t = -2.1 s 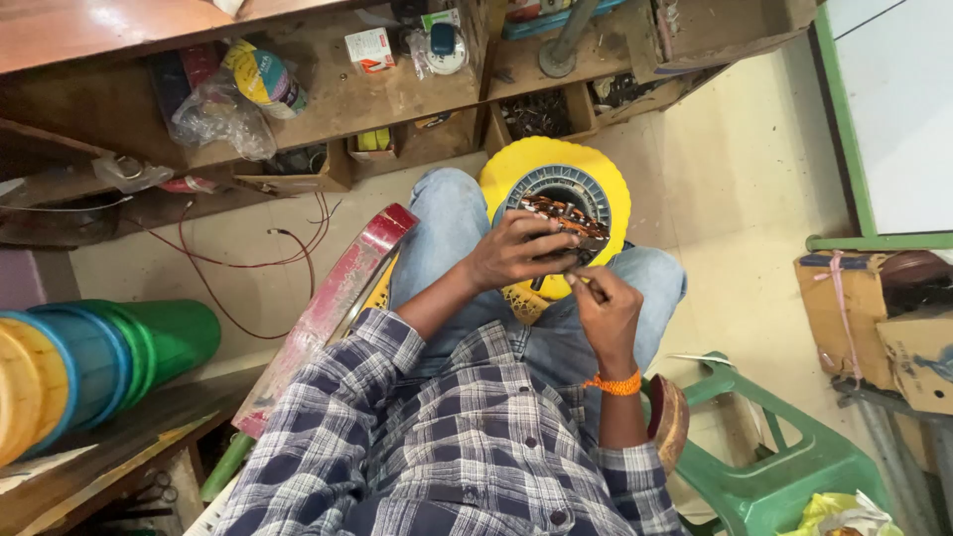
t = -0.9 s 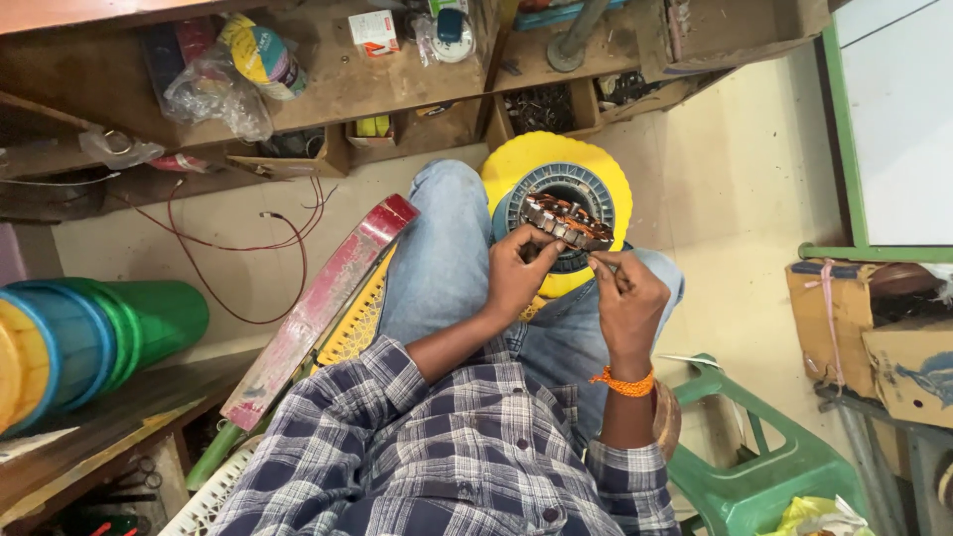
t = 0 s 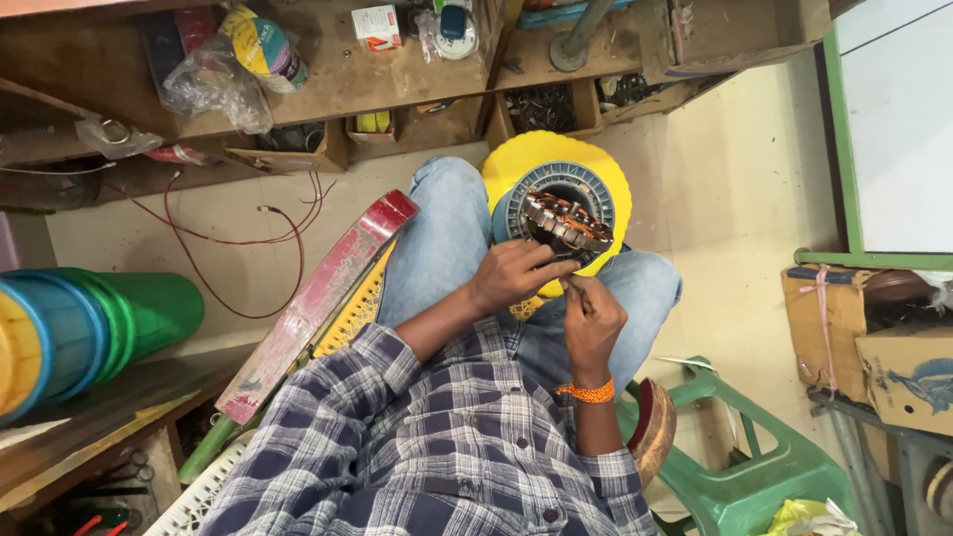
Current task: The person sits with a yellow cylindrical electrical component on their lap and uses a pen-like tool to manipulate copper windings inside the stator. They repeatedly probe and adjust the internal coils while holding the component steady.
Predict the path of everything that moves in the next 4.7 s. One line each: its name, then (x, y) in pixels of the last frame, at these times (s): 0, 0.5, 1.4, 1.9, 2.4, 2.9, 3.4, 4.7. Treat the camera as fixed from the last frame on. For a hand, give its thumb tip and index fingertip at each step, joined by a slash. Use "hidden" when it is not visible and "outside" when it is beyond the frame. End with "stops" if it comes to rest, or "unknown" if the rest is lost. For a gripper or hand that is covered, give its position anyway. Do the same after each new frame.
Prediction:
thin pen-like tool: (578, 293) (607, 237) (601, 276) (603, 314) (607, 213) (623, 270) (592, 283) (640, 255)
left hand: (552, 278)/(572, 262) (554, 249)/(550, 249) (559, 246)/(555, 248) (559, 269)/(559, 263) (560, 248)/(556, 248) stops
right hand: (568, 282)/(572, 278) (591, 228)/(595, 223) (585, 265)/(589, 259) (583, 300)/(587, 293) (591, 204)/(592, 205) (601, 262)/(606, 259) (582, 272)/(585, 267) (617, 249)/(623, 245)

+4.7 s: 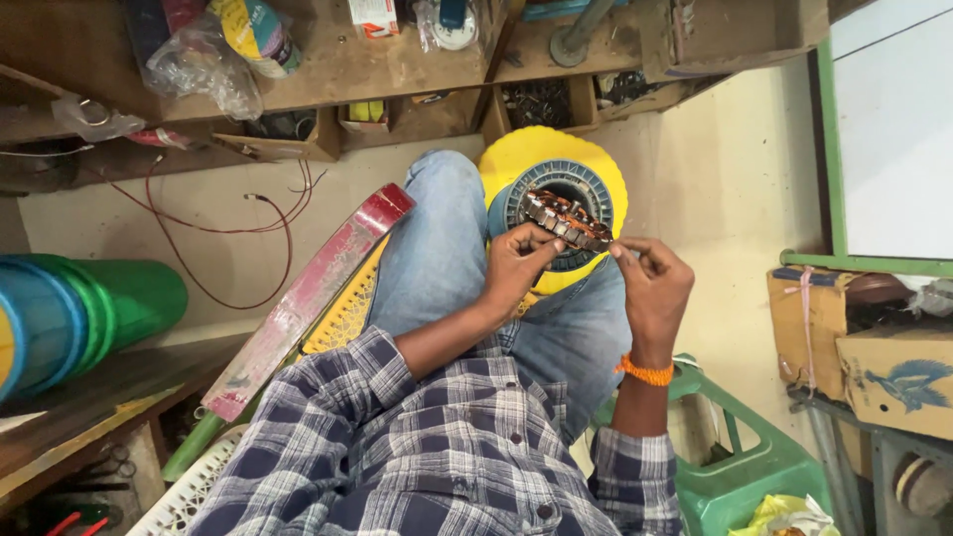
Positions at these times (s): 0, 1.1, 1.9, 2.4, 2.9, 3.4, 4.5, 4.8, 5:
thin pen-like tool: (636, 255) (618, 276) (611, 272) (582, 300) (608, 265) (630, 252) (576, 304) (601, 301) (596, 237)
left hand: (560, 244)/(557, 249) (552, 257)/(549, 254) (555, 248)/(551, 253) (550, 282)/(568, 268) (544, 258)/(539, 257) (555, 248)/(551, 251) (553, 281)/(567, 267) (554, 272)/(557, 263) (550, 254)/(548, 253)
right hand: (613, 248)/(618, 244) (597, 263)/(605, 260) (593, 266)/(597, 261) (570, 284)/(571, 282) (586, 253)/(591, 248) (608, 243)/(613, 243) (563, 293)/(567, 287) (579, 284)/(586, 277) (578, 229)/(582, 222)

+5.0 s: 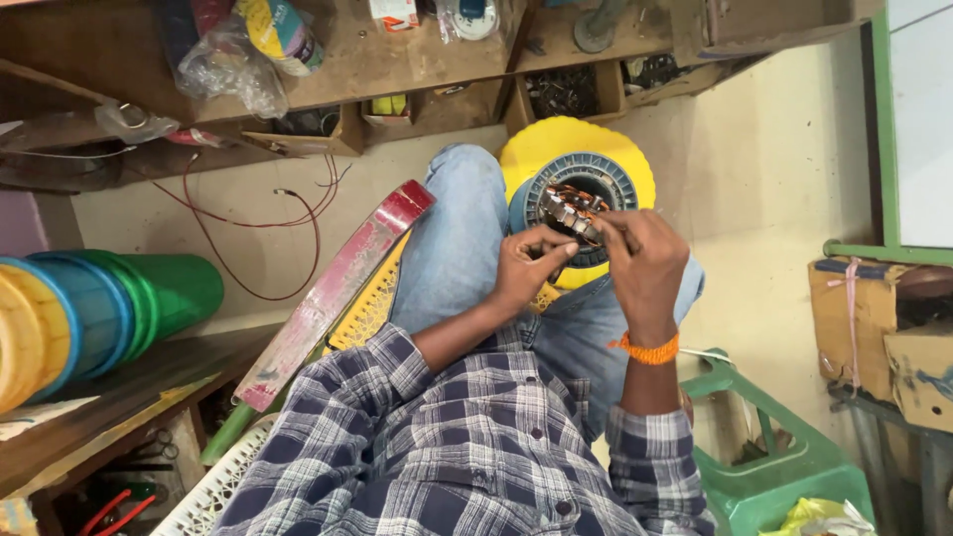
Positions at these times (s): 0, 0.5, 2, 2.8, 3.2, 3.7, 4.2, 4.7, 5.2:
thin pen-like tool: (619, 232) (636, 216) (598, 301) (647, 214) (627, 260) (607, 298) (627, 214) (646, 254) (608, 276)
left hand: (572, 248)/(571, 248) (575, 249)/(575, 248) (577, 267)/(585, 256) (583, 236)/(578, 242) (583, 236)/(578, 240) (569, 262)/(593, 253) (577, 235)/(575, 238) (583, 233)/(580, 237) (578, 240)/(575, 231)
right hand: (601, 224)/(606, 217) (612, 207)/(612, 204) (584, 290)/(587, 283) (624, 201)/(631, 201) (609, 251)/(616, 248) (590, 286)/(594, 281) (609, 202)/(616, 199) (626, 246)/(633, 242) (596, 264)/(598, 257)

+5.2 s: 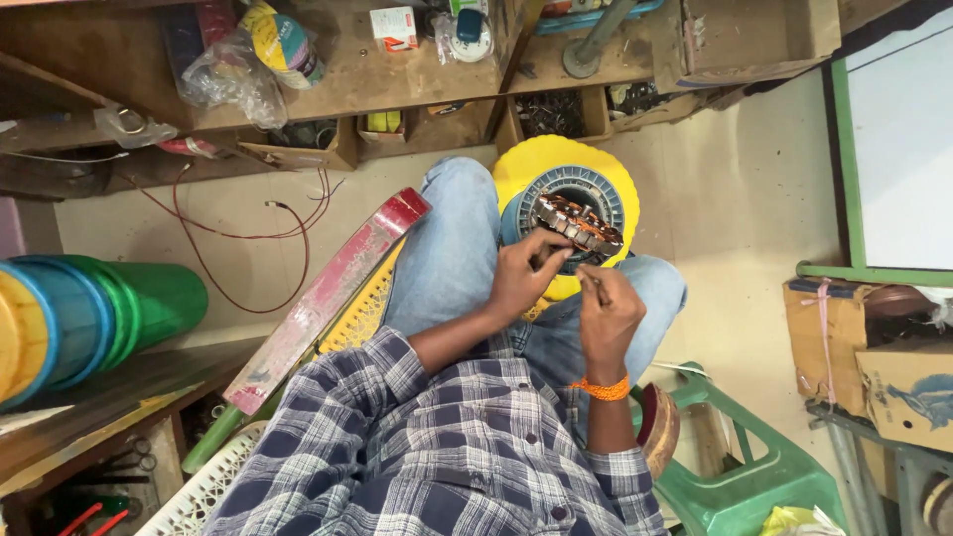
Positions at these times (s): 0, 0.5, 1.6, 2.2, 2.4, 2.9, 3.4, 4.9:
thin pen-like tool: (596, 286) (617, 298) (603, 280) (613, 298) (616, 236) (647, 251) (603, 286) (608, 272)
left hand: (567, 252)/(564, 243) (576, 272)/(572, 266) (573, 246)/(569, 246) (570, 264)/(563, 261) (566, 250)/(555, 251) (576, 245)/(565, 251) (576, 271)/(590, 257) (570, 246)/(568, 250)
right hand: (584, 274)/(586, 268) (599, 284)/(603, 279) (591, 267)/(594, 263) (592, 286)/(597, 279) (601, 225)/(601, 219) (627, 245)/(631, 243) (590, 273)/(596, 272) (593, 260)/(600, 258)

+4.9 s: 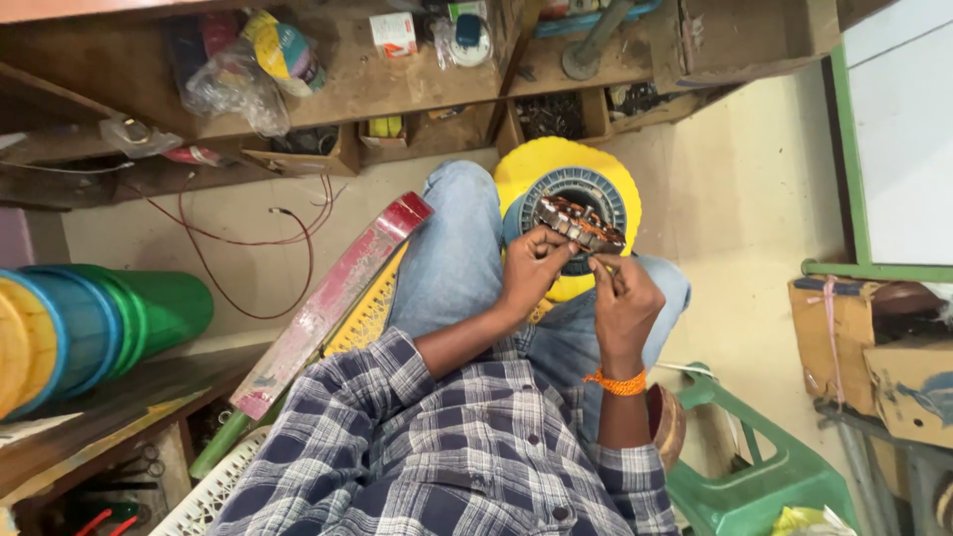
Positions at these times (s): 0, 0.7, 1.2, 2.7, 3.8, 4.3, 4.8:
thin pen-like tool: (610, 272) (607, 308) (616, 221) (614, 311) (617, 269) (594, 306) (617, 225)
left hand: (572, 247)/(570, 251) (572, 273)/(567, 264) (568, 247)/(564, 251) (572, 268)/(567, 259) (573, 248)/(568, 252) (573, 273)/(577, 267) (567, 248)/(562, 252)
right hand: (595, 261)/(602, 259) (591, 295)/(596, 289) (595, 211)/(595, 209) (596, 292)/(602, 287) (601, 258)/(607, 254) (578, 292)/(582, 286) (597, 214)/(602, 209)

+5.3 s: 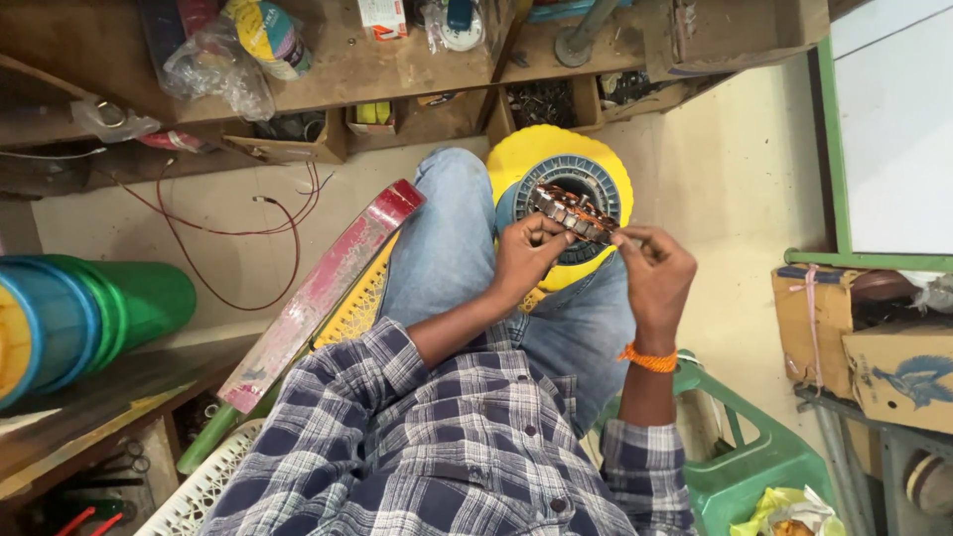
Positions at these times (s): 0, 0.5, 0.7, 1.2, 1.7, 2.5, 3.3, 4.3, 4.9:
thin pen-like tool: (636, 244) (588, 271) (591, 292) (614, 214) (635, 243) (609, 296) (635, 241) (618, 260) (639, 243)
left hand: (569, 237)/(567, 239) (571, 250)/(571, 239) (569, 265)/(574, 254) (567, 241)/(563, 244) (571, 234)/(564, 240) (572, 257)/(564, 251) (573, 234)/(569, 238) (562, 243)/(555, 242) (573, 235)/(566, 240)
right hand: (615, 236)/(621, 232) (580, 259)/(585, 257) (577, 279)/(582, 274) (596, 204)/(600, 199) (615, 234)/(618, 233) (587, 281)/(593, 276) (613, 234)/(617, 231) (599, 248)/(606, 245) (618, 237)/(623, 236)

